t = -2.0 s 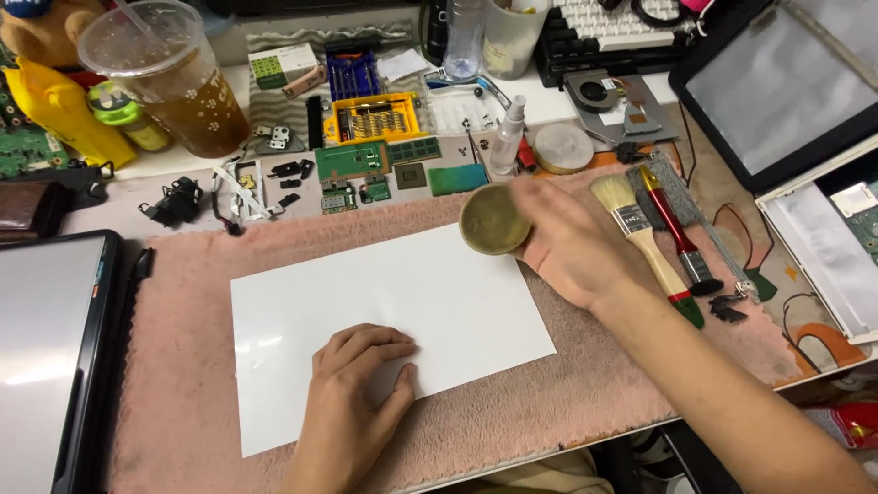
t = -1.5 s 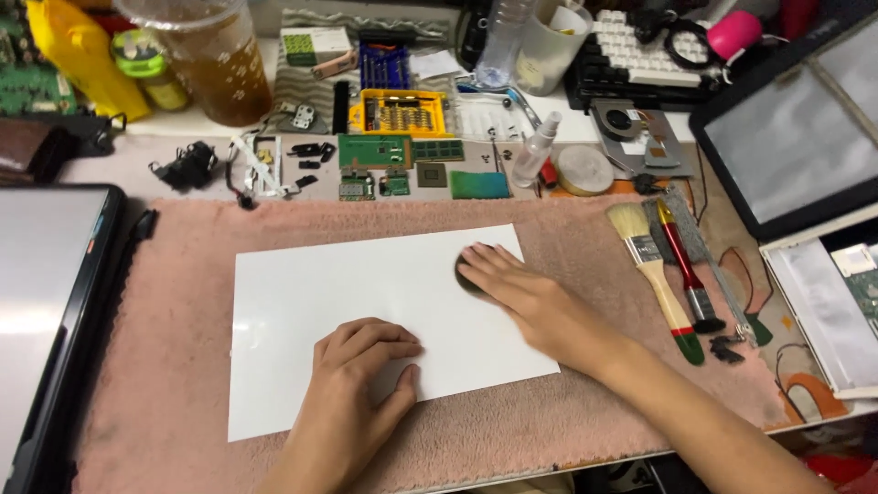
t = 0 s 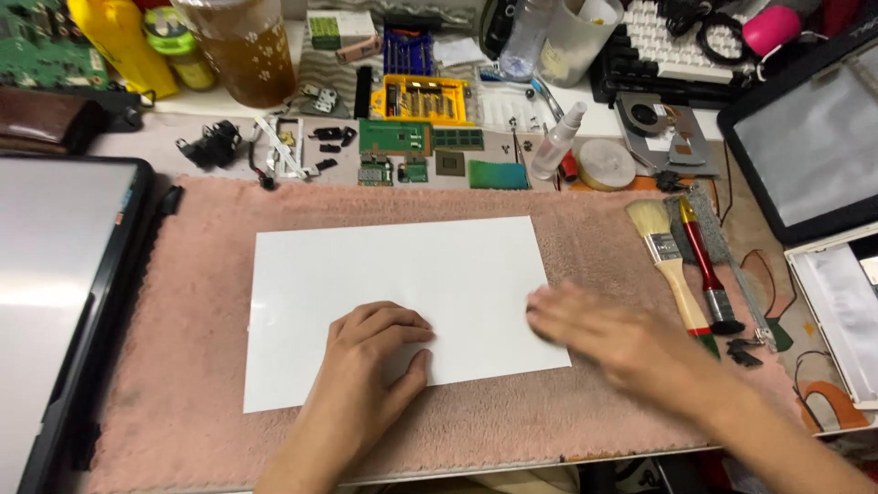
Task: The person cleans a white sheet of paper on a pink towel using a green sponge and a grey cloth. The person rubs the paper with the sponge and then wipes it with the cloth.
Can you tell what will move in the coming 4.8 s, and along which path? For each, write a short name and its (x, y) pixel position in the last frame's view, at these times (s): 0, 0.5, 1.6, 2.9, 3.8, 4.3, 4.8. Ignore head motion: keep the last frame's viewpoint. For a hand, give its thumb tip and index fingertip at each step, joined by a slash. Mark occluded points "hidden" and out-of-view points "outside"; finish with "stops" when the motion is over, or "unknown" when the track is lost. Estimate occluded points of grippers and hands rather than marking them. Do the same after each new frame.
round olive-green sponge: (550, 318) (607, 299) (227, 415) (478, 328) (524, 310) (433, 300) (304, 322)
left hand: (427, 358)/(434, 343) (414, 353)/(422, 341) (243, 339)/(224, 332) (268, 384)/(244, 327) (264, 393)/(256, 315) (280, 410)/(256, 336) (289, 390)/(260, 284)
right hand: (581, 339)/(527, 320) (632, 295)/(607, 272) (242, 406)/(198, 420) (516, 307)/(453, 333) (545, 318)/(503, 317) (464, 287)/(411, 304) (309, 343)/(279, 340)

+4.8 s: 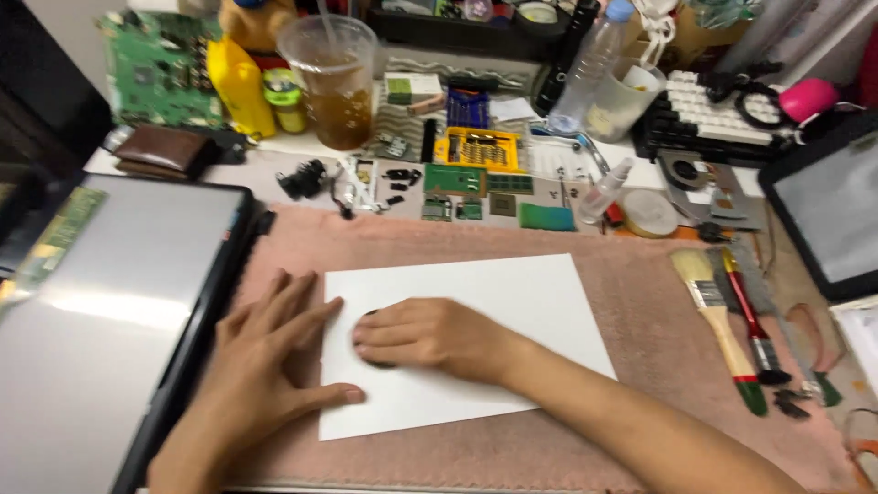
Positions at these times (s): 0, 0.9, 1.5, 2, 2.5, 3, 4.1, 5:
round olive-green sponge: (380, 339) (354, 299) (594, 287) (350, 290) (582, 279) (666, 236) (649, 258) (649, 258)
folded grey cloth: (733, 274) (733, 274) (733, 274) (733, 274) (733, 274) (733, 274) (733, 274) (717, 258)
red-handled round brush: (750, 318) (750, 318) (750, 318) (750, 318) (750, 318) (750, 318) (750, 318) (852, 317)
left hand: (357, 402)/(340, 303) (358, 401)/(345, 349) (355, 400)/(338, 349) (368, 393)/(355, 347) (364, 391)/(352, 343) (352, 358)/(352, 317) (431, 354)/(439, 345) (705, 302)/(705, 293)
right hand: (383, 358)/(358, 353) (365, 314)/(330, 309) (651, 305)/(578, 290) (350, 297)/(319, 283) (613, 293)/(565, 279) (671, 238)/(672, 203) (752, 309)/(748, 287) (849, 319)/(857, 292)

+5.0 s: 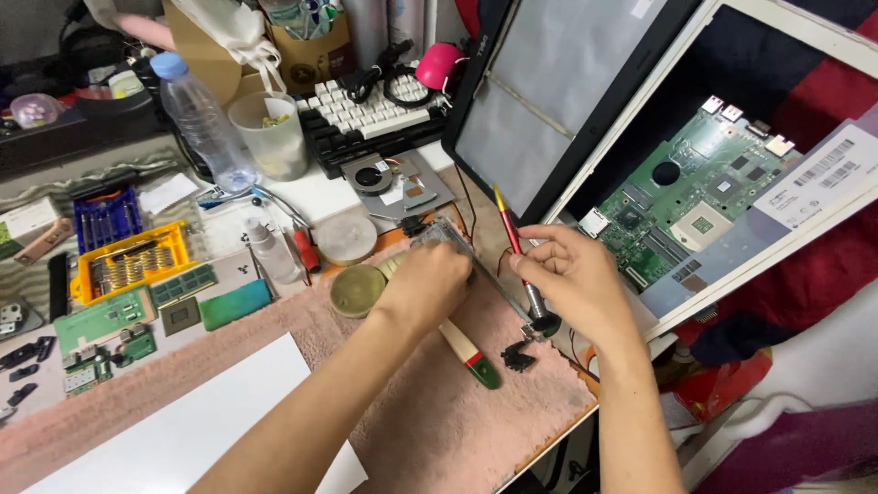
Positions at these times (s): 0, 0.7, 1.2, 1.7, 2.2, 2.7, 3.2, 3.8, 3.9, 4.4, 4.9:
folded grey cloth: (446, 242) (318, 307) (182, 463) outside outside outside outside outside outside outside outside
red-handled round brush: (523, 263) (453, 287) (458, 302) stops
left hand: (452, 289)/(449, 279) (254, 305)/(293, 291) outside/(122, 491) outside outside outside outside outside outside outside outside
right hand: (519, 268)/(520, 238) (439, 286)/(435, 266) (160, 485)/(150, 451) outside outside outside outside outside outside outside outside

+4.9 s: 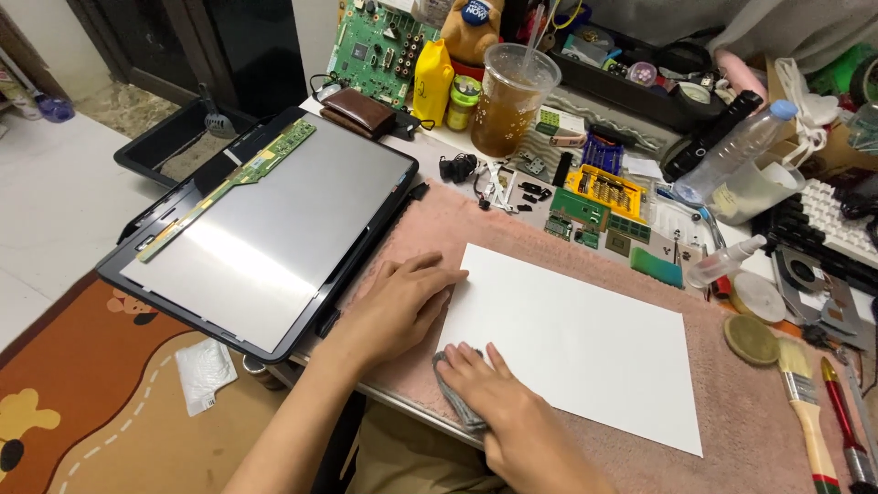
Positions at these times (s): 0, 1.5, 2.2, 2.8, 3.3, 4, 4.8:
folded grey cloth: (460, 394) (525, 281) (536, 336) (537, 394) (555, 301) (566, 410) (567, 299)
left hand: (445, 297)/(464, 277) (449, 313)/(468, 298) (481, 317)/(478, 304) (492, 316)/(494, 283) (507, 328)/(495, 283) (507, 330)/(492, 282) (539, 347)/(538, 330)
right hand: (507, 423)/(438, 360) (550, 313)/(514, 261) (565, 368)/(524, 306) (572, 427)/(523, 359) (583, 339)/(544, 282) (602, 447)/(554, 374) (590, 333)/(556, 279)

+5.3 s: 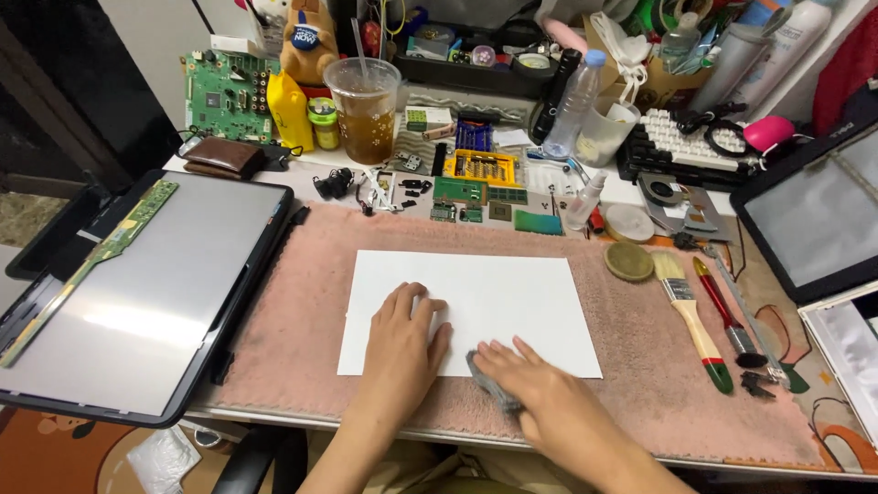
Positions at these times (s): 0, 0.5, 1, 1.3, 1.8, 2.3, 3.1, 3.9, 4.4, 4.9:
folded grey cloth: (494, 383) (490, 282) (512, 344) (507, 273) (538, 394) (523, 283) (537, 274) (561, 281) (602, 252) (432, 242)
left hand: (447, 325)/(442, 308) (449, 323)/(441, 307) (474, 349)/(441, 308) (473, 349)/(443, 309) (477, 350)/(470, 312) (494, 354)/(470, 310) (493, 357)/(467, 311) (494, 358)/(467, 309) (474, 374)/(450, 325) (396, 334)/(377, 305)
right hand: (534, 408)/(471, 354) (518, 310)/(475, 265) (542, 372)/(495, 317) (527, 296)/(494, 253) (586, 428)/(519, 357) (554, 312)/(510, 265) (561, 299)/(523, 257) (588, 308)/(546, 262) (602, 251)/(595, 231) (427, 259)/(416, 238)

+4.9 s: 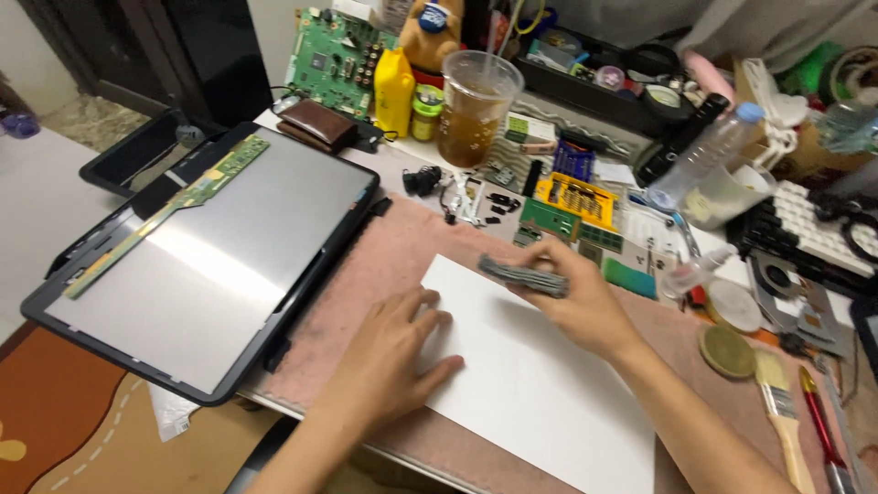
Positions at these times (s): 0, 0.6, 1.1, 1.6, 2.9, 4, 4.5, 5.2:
folded grey cloth: (524, 276) (473, 287) (663, 363) (534, 309) (661, 388) (612, 386) (637, 383) (473, 370)
left hand: (461, 364)/(446, 325) (471, 365)/(444, 330) (471, 369)/(447, 333) (448, 352)/(444, 257) (443, 357)/(432, 266) (426, 385)/(435, 285) (420, 324)/(439, 307) (423, 322)/(435, 301)
right hand: (514, 292)/(507, 266) (485, 307)/(461, 294) (690, 375)/(650, 367) (592, 323)/(521, 311) (709, 415)/(647, 392) (606, 400)/(594, 396) (655, 419)/(617, 398) (461, 384)/(458, 395)

